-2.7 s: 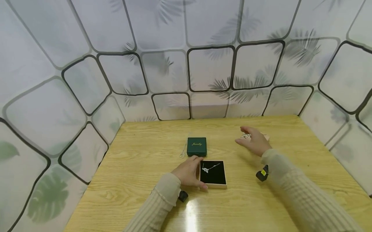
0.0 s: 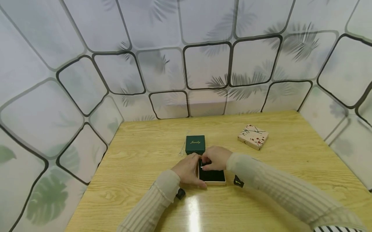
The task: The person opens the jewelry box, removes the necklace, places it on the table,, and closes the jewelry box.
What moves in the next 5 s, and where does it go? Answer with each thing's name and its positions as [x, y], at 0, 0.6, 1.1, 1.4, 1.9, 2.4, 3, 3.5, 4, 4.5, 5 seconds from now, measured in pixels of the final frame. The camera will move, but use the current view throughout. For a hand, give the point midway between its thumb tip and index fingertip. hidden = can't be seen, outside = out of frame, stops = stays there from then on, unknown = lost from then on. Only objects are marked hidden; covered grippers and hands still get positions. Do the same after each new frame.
silver pendant necklace: [202, 166] [203, 167] [203, 166] [203, 166] [202, 164] [203, 163] [202, 161] [202, 159] [204, 159] [208, 157] [210, 156]
right hand: [203, 167] [204, 170] [203, 169] [203, 169] [202, 167] [204, 165] [204, 163] [205, 160] [206, 158] [208, 157] [210, 154]

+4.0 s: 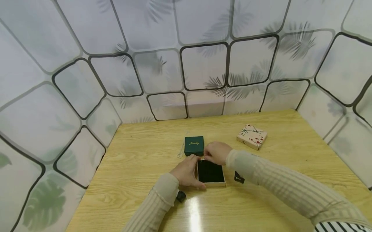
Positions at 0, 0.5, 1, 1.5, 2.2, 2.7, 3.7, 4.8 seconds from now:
silver pendant necklace: [203, 160] [206, 158] [208, 157] [209, 155] [212, 152] [214, 150] [216, 146] [220, 143]
right hand: [205, 159] [207, 157] [209, 155] [210, 152] [212, 148] [214, 144] [219, 139] [227, 133]

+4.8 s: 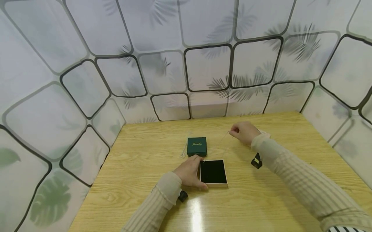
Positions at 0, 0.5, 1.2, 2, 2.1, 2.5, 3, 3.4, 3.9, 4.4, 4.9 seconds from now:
silver pendant necklace: [223, 144] [224, 144] [223, 144] [224, 142] [224, 142] [225, 141] [224, 142] [221, 141] [218, 140] [215, 138] [209, 137]
right hand: [230, 134] [232, 133] [232, 132] [231, 130] [230, 130] [230, 129] [228, 129] [225, 127] [221, 125] [217, 123] [209, 122]

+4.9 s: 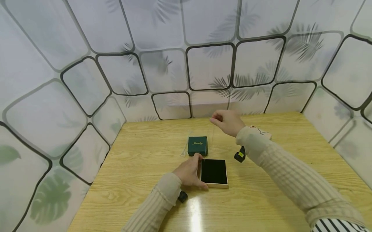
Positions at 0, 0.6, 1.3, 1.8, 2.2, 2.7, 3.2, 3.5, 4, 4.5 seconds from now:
silver pendant necklace: [210, 137] [206, 136] [205, 135] [206, 134] [208, 132] [214, 120] stops
right hand: [211, 121] [204, 121] [203, 118] [204, 116] [207, 114] [211, 108] [214, 108] [214, 107] [213, 104] [213, 102]

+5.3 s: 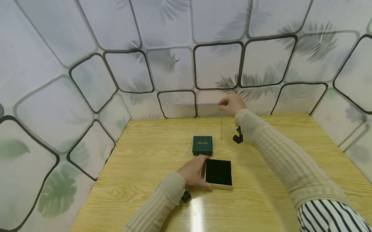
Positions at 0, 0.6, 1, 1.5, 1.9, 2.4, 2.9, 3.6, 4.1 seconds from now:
silver pendant necklace: [221, 123] [219, 118] [218, 116] [219, 116] [217, 118] [219, 121] [218, 128] [218, 134] [218, 138]
right hand: [218, 106] [218, 101] [216, 101] [218, 100] [217, 103] [219, 110] [219, 120] [218, 135] [219, 145]

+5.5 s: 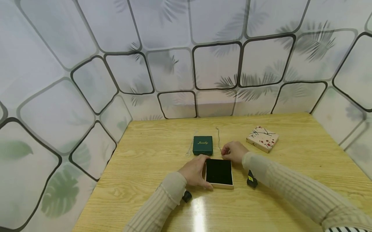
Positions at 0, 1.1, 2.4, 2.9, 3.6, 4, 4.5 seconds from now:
right hand: [222, 156] [223, 152] [237, 147] [230, 161] [228, 169] stops

